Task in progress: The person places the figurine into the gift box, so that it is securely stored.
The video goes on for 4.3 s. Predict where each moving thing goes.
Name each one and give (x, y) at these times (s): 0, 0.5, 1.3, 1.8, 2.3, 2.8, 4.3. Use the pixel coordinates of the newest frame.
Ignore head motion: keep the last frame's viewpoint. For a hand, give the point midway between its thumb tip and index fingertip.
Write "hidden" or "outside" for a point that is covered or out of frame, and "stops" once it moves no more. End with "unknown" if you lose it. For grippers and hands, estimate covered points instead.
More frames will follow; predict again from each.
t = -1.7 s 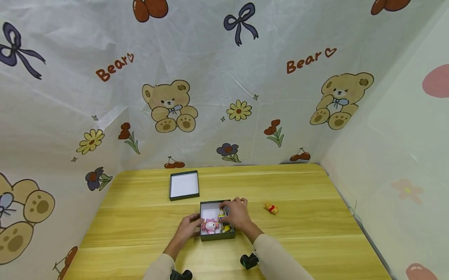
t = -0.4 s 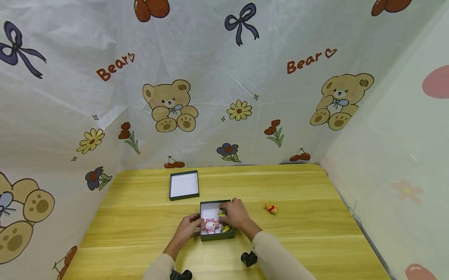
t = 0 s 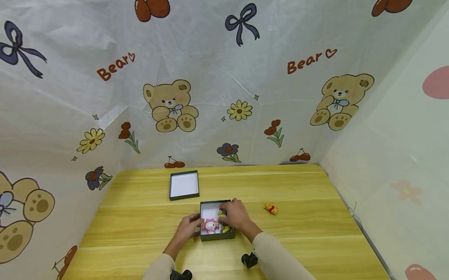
Winnie the Pooh figurine: (272, 208) (272, 208) (272, 208) (271, 209) (271, 209) (269, 210) (252, 209)
right hand: (221, 216) (222, 216) (228, 209) (253, 204) (270, 211) (271, 212) (254, 210)

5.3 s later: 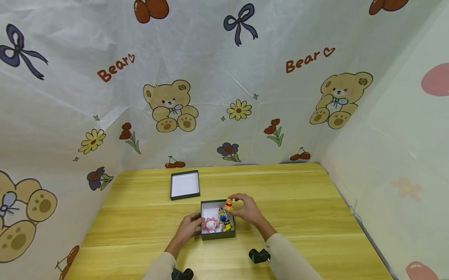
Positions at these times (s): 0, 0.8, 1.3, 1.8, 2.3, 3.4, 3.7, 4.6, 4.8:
Winnie the Pooh figurine: (229, 205) (221, 208) (215, 210) (211, 211) (208, 211) stops
right hand: (230, 206) (222, 209) (217, 211) (213, 212) (211, 212) stops

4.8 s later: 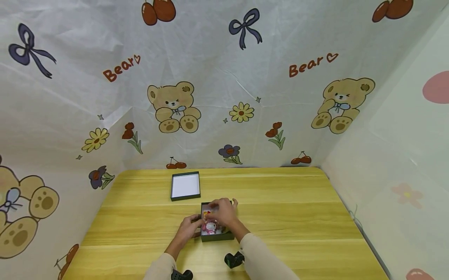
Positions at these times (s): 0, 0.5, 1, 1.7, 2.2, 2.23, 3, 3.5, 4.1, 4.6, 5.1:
dark green gift box lid: (186, 186) (186, 186) (186, 186) (186, 186) (186, 186) (186, 186) (185, 186) (188, 186) (195, 183) (203, 180) (208, 179)
left hand: (206, 219) (206, 218) (201, 214) (167, 189) (164, 182) (164, 182) (169, 183) (173, 182) (181, 179) (188, 178) (192, 177)
right hand: (209, 212) (212, 206) (216, 197) (207, 175) (203, 172) (203, 172) (199, 174) (202, 174) (211, 171) (223, 170) (232, 172)

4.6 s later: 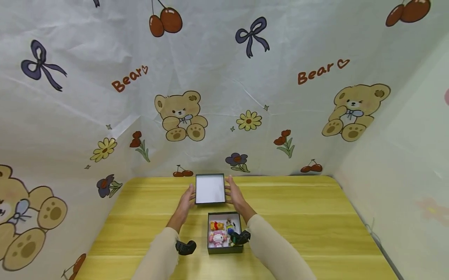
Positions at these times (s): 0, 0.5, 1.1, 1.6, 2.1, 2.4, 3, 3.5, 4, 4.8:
dark green gift box lid: (210, 189) (215, 188) (221, 189) (223, 190) (225, 190) (226, 192) (226, 194) (228, 197) (227, 204) (227, 211)
left hand: (195, 186) (198, 186) (204, 188) (207, 187) (211, 189) (210, 187) (210, 189) (216, 194) (218, 203) (221, 218)
right hand: (230, 179) (239, 181) (244, 184) (244, 189) (246, 188) (246, 188) (247, 192) (246, 195) (245, 203) (242, 218)

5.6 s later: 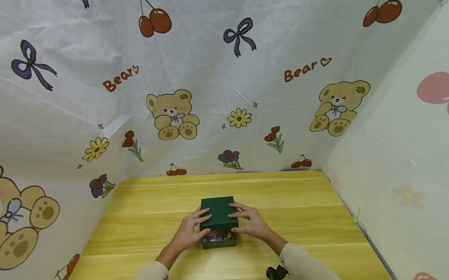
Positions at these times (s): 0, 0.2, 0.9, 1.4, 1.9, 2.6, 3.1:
dark green gift box lid: (219, 212) (219, 214) (218, 220) (219, 222) (218, 223) stops
left hand: (213, 224) (214, 226) (213, 233) (215, 236) (215, 238) (215, 236) (213, 232)
right hand: (232, 224) (233, 226) (232, 232) (232, 236) (232, 238) (230, 236) (229, 232)

